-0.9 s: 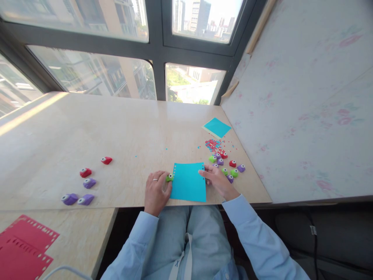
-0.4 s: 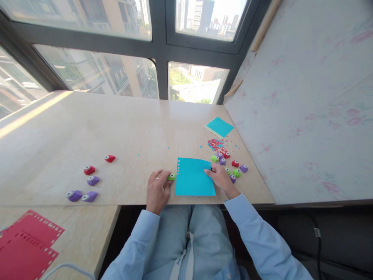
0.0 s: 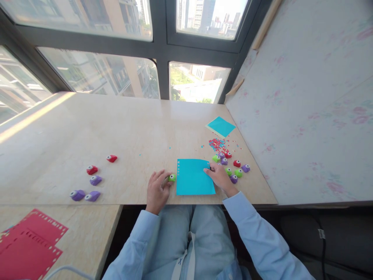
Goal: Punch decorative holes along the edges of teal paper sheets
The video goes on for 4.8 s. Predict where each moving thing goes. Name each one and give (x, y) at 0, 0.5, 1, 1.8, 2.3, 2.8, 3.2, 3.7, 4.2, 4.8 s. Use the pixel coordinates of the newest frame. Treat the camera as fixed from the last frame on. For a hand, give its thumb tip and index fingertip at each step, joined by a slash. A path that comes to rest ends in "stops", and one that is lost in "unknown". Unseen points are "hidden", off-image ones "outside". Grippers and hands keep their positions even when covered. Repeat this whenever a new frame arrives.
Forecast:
teal paper sheet with punched edges: (195, 177) (194, 179) (190, 178) (190, 176) (190, 175) (190, 174) stops
right hand: (203, 169)/(206, 173) (202, 170)/(202, 173) (199, 167)/(203, 172) (198, 165)/(197, 168) (198, 164)/(200, 171) (198, 165)/(198, 162) (203, 174)/(202, 164) (199, 184)/(195, 176) (198, 186)/(195, 176) (201, 186)/(197, 174)

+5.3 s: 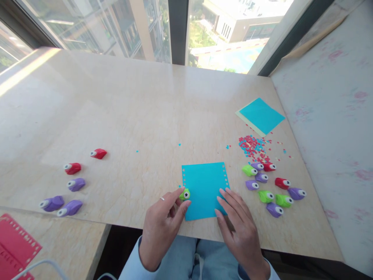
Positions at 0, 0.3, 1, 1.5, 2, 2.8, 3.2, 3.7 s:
left hand: (187, 203)/(186, 191) (186, 199)/(184, 189) (189, 191)/(176, 204) (189, 190)/(177, 200) (191, 192)/(174, 200) (195, 193)/(178, 201) (193, 195)/(181, 198) (190, 195)/(187, 191)
right hand: (220, 213)/(216, 199) (221, 213)/(216, 200) (226, 212)/(224, 202) (229, 212)/(226, 202) unknown

